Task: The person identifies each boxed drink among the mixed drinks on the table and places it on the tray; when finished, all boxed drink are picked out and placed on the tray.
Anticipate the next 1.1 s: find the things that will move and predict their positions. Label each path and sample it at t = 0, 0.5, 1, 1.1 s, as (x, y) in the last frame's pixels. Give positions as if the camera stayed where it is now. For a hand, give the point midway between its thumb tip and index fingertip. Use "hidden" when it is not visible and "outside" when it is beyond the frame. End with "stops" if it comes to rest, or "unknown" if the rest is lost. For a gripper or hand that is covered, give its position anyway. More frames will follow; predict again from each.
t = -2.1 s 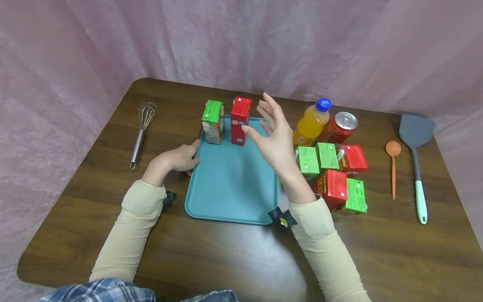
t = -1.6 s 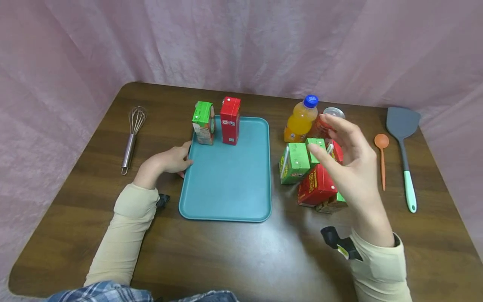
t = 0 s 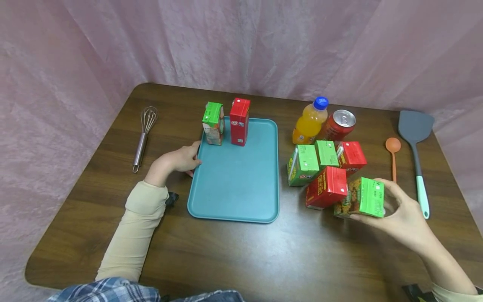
green pineapple juice carton: (361, 199) (369, 180) (383, 145) hidden

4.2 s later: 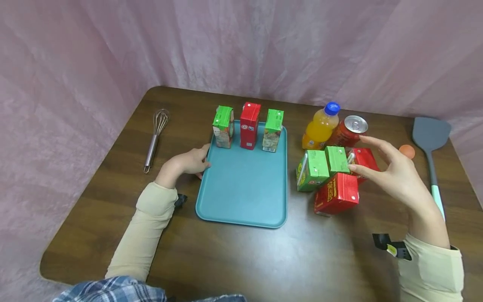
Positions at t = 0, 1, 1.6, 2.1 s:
red drink carton: (363, 161) (371, 165) (416, 150) (363, 134)
right hand: (352, 151) (362, 163) (416, 145) (366, 130)

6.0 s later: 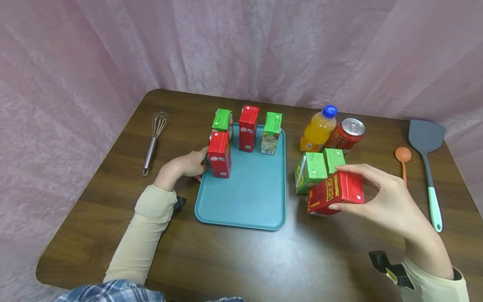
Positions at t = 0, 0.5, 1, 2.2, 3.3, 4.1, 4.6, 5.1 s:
red drink carton: (336, 193) (305, 174) (259, 158) (245, 154) stops
green chrysanthemum tea carton: (334, 160) (334, 160) (334, 160) (334, 160) (334, 160) (346, 166) (384, 144) (313, 142)
right hand: (332, 189) (300, 168) (252, 149) (278, 145) (328, 162) (346, 163) (393, 145) (321, 141)

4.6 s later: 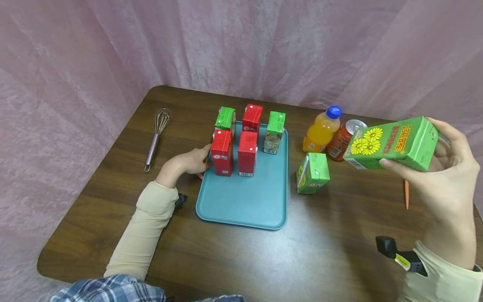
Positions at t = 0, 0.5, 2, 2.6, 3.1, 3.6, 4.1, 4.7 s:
green chrysanthemum tea carton: (392, 145) (318, 141) (269, 158) stops
right hand: (399, 147) (325, 141) (272, 147) (306, 159) (309, 167) (311, 169) (306, 178) unknown

